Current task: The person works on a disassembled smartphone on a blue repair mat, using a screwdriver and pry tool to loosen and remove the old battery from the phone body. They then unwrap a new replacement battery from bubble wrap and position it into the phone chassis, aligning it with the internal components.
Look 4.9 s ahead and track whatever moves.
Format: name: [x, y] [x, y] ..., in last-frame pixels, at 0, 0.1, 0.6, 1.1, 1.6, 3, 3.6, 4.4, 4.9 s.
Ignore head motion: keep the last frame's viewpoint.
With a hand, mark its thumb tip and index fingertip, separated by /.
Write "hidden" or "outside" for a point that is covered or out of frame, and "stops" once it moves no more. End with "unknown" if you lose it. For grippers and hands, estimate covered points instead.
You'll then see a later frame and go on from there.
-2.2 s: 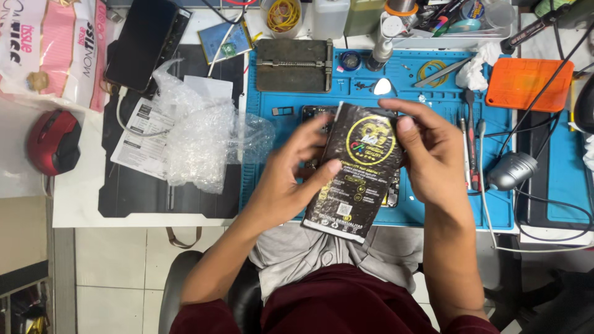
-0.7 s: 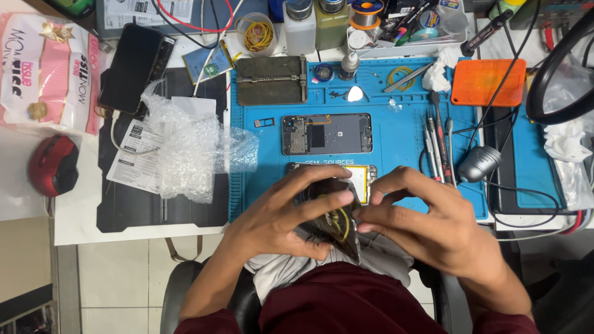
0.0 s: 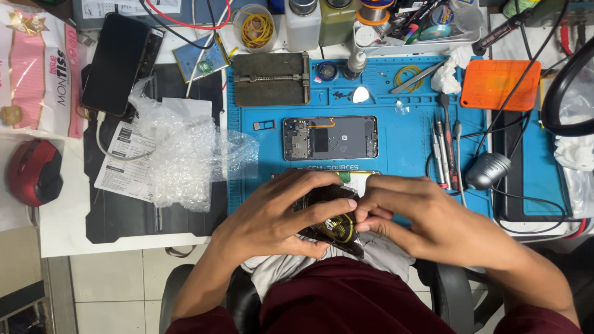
left hand: [328, 251]/[350, 206] [324, 251]/[346, 206] [325, 273]/[336, 212] [346, 226]/[343, 215] [343, 208]/[336, 207] [344, 211]/[335, 207] [343, 215]/[334, 211] [340, 220]/[336, 216] [337, 272]/[328, 206]
right hand: [366, 230]/[364, 219] [362, 228]/[364, 219] [354, 228]/[358, 217] [364, 233]/[362, 220] [359, 220]/[360, 211] [358, 224]/[358, 211] [350, 227]/[356, 217] [358, 238]/[366, 234] [361, 226]/[368, 219]

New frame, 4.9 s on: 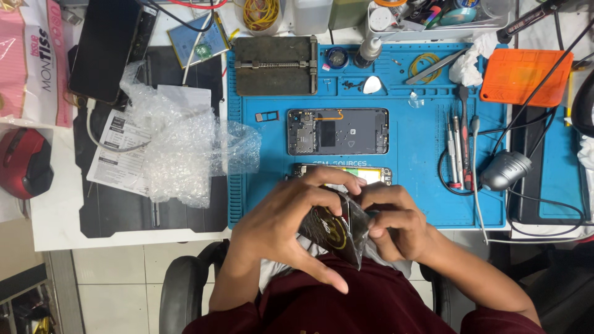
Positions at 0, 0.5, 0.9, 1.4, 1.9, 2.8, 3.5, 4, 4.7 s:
black printed packaging pouch: [334, 227] [331, 225] [343, 217] [337, 200] [315, 192] [225, 147] [195, 118] stops
replacement phone screen: hidden hidden hidden hidden [386, 177] [391, 140] [382, 173] [389, 151] [376, 139]
left hand: [343, 277]/[336, 210] [343, 264]/[337, 208] [369, 252]/[354, 175] [371, 232]/[378, 157] [347, 222]/[345, 144] [263, 169]/[205, 100] [350, 265]/[335, 166] [354, 223]/[325, 137] [376, 241]/[359, 170]
right hand: [369, 227]/[376, 220] [375, 245]/[367, 226] [375, 224]/[375, 209] [382, 204]/[378, 192] [420, 171]/[411, 172] [465, 123]/[440, 126] [457, 151]/[421, 142] [422, 206]/[488, 140] [369, 198]/[363, 205]

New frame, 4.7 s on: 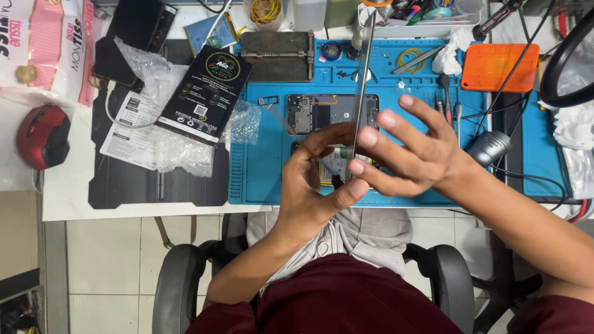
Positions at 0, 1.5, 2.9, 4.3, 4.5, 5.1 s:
replacement phone screen: [362, 97] [360, 153] [358, 154] [374, 159] [378, 160] [398, 166]
left hand: [363, 188]/[349, 134] [310, 200]/[295, 139] [309, 198]/[304, 173] [313, 202]/[312, 184] [312, 203]/[311, 183] [316, 207]/[312, 181]
right hand: [359, 162]/[352, 160] [339, 200]/[348, 123] [334, 197]/[348, 127] [350, 200]/[364, 132] [354, 201]/[368, 135] [372, 202]/[396, 146]

